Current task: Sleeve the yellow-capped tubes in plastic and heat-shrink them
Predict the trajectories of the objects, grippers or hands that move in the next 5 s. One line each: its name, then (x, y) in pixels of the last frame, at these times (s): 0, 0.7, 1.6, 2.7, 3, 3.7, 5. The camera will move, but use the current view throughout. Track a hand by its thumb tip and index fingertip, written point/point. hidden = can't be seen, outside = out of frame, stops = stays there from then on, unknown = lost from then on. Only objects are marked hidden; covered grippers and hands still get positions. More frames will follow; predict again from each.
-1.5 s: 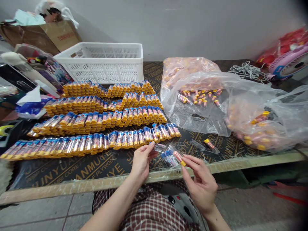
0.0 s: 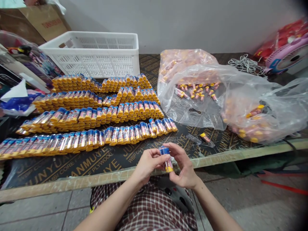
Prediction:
yellow-capped pink tube: (167, 163) (173, 128) hidden hidden hidden hidden hidden
yellow-capped pink tube: (205, 138) (205, 138) (208, 134) (158, 160) (157, 161) (158, 160) (158, 166)
blue-topped plastic sleeve: (166, 155) (172, 124) hidden hidden hidden hidden hidden
blue-topped plastic sleeve: hidden hidden (161, 149) (146, 147) (145, 147) (144, 148) (157, 158)
left hand: (171, 156)/(169, 157) (164, 148)/(161, 145) (162, 150)/(158, 150) (141, 142)/(141, 143) (140, 142)/(141, 144) (139, 142)/(139, 144) (162, 157)/(161, 156)
right hand: (172, 172)/(169, 146) (175, 136)/(172, 116) (202, 134)/(204, 125) (167, 173)/(161, 168) (166, 172)/(160, 167) (166, 172)/(160, 167) (164, 171)/(159, 147)

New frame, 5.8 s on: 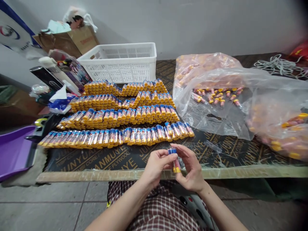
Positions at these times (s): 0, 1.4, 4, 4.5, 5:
handful of yellow-capped tubes: hidden hidden (229, 131) (229, 131) (231, 142)

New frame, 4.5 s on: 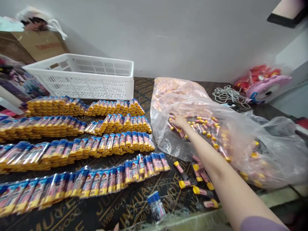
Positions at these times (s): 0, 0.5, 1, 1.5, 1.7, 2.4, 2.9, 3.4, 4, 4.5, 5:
yellow-capped pink tube: hidden hidden hidden hidden hidden hidden hidden (230, 204) outside outside outside
blue-topped plastic sleeve: hidden hidden hidden (157, 206) (158, 207) (159, 205) (158, 206) (144, 213) outside outside outside
handful of yellow-capped tubes: (198, 180) (204, 185) (202, 183) (201, 179) stops
right hand: (170, 120)/(172, 116) (192, 164)/(184, 147) (199, 163)/(196, 157) (220, 165)/(220, 163) (275, 154)/(273, 148) (217, 195)/(214, 188) (248, 166)/(244, 163) (221, 202)/(221, 195) outside outside outside

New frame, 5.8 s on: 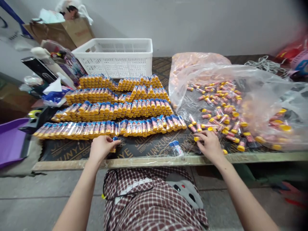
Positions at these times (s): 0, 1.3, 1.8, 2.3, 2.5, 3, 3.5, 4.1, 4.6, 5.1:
yellow-capped pink tube: hidden (201, 132) (204, 137) (180, 148) (178, 149) (167, 152) (167, 163) (131, 147) (110, 149) (110, 148)
blue-topped plastic sleeve: hidden (173, 144) (172, 143) (160, 140) (158, 141) (157, 142) (165, 155) (131, 140) (111, 145) (111, 144)
left hand: (120, 140)/(113, 145) (170, 146)/(171, 145) (169, 145)/(171, 146) (160, 139)/(158, 139) (156, 137)/(154, 139) (159, 140)/(156, 140) (169, 156)/(167, 154) (137, 142)/(133, 142) (116, 140)/(110, 145) (170, 146)/(169, 146)
right hand: (196, 139)/(192, 134) (201, 138)/(198, 128) (204, 138)/(204, 134) (185, 155)/(184, 148) (182, 157)/(181, 150) (176, 161)/(170, 153) (172, 170)/(167, 145) (172, 160)/(176, 136) (196, 139)/(196, 131) (193, 130)/(195, 121)

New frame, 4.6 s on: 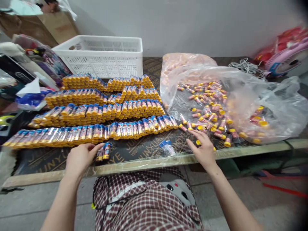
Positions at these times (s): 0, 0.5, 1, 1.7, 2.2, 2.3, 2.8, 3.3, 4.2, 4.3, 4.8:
yellow-capped pink tube: hidden (190, 127) (182, 145) (166, 154) (158, 162) (158, 166) (130, 172) (88, 157) (91, 156) stops
yellow-capped pink tube: hidden hidden hidden hidden hidden hidden hidden hidden (190, 126) (190, 126) (183, 140)
blue-topped plastic sleeve: hidden (164, 145) (156, 142) (147, 143) (154, 153) (155, 156) (127, 164) (90, 151) (93, 152) stops
blue-topped plastic sleeve: hidden hidden hidden hidden hidden hidden hidden hidden (162, 143) (162, 144) (153, 144)
left hand: (106, 145)/(100, 150) (164, 147)/(162, 147) (159, 145)/(154, 141) (147, 138)/(147, 143) (158, 154)/(157, 152) (158, 156)/(158, 156) (134, 163)/(135, 161) (97, 148)/(92, 153) (163, 146)/(160, 146) (161, 146)/(159, 147) (157, 145)/(154, 142)
right hand: (188, 139)/(188, 131) (185, 130)/(187, 120) (185, 149)/(183, 145) (171, 162)/(168, 153) (165, 166)/(164, 145) (164, 170)/(160, 147) (142, 176)/(131, 152) (112, 162)/(106, 162) (188, 129)/(191, 126) (186, 128)/(189, 126) (187, 143)/(185, 137)

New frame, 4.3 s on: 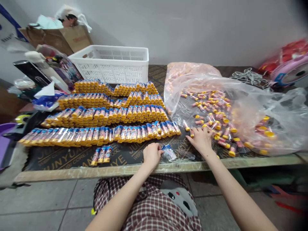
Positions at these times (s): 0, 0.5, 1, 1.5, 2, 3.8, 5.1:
yellow-capped pink tube: (192, 133) (184, 147) (167, 158) (158, 168) (158, 172) (89, 158) (89, 158)
blue-topped plastic sleeve: (163, 150) (155, 149) (148, 148) (154, 157) (156, 164) (91, 153) (91, 153)
blue-topped plastic sleeve: hidden hidden hidden hidden hidden (167, 150) (156, 148)
left hand: (162, 152)/(161, 153) (159, 151)/(156, 147) (145, 144)/(145, 148) (158, 158)/(156, 155) (159, 163)/(157, 161) (168, 150)/(164, 148) (154, 144)/(153, 148)
right hand: (188, 135)/(191, 133) (188, 150)/(186, 144) (172, 167)/(169, 158) (164, 172)/(161, 151) (162, 180)/(159, 153) unknown

